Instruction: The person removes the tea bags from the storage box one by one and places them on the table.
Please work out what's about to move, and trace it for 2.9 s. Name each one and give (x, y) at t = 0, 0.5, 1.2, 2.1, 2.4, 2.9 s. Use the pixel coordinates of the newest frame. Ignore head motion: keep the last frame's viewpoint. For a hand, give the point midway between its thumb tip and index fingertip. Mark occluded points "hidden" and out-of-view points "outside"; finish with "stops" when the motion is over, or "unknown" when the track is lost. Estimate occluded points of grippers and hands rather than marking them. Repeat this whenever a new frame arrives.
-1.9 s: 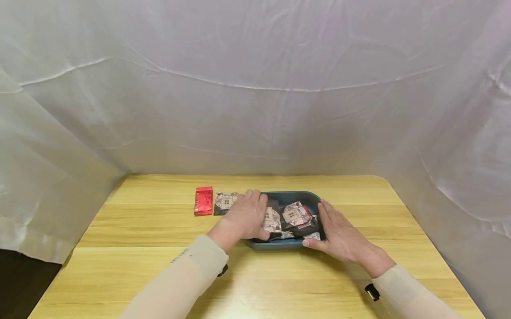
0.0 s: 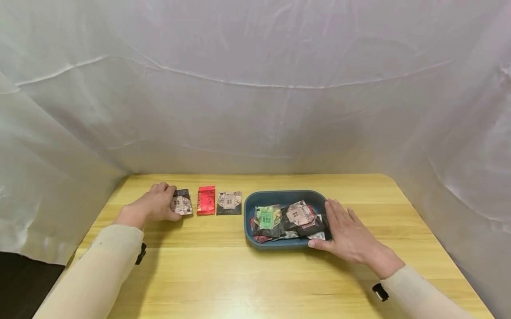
left hand: (180, 203) (180, 203) (185, 204) (186, 205) (186, 205) (194, 192)

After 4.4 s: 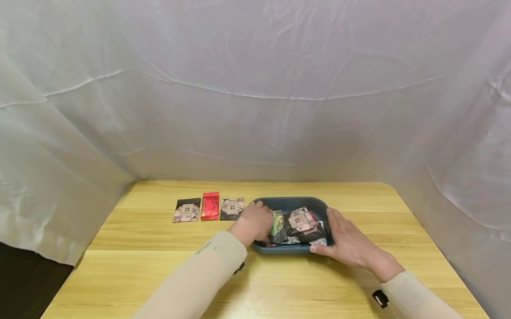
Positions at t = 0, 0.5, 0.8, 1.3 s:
green and black tea bag: (277, 225) (279, 224) (281, 218) (262, 213)
left hand: (272, 228) (277, 225) (279, 220) (261, 214)

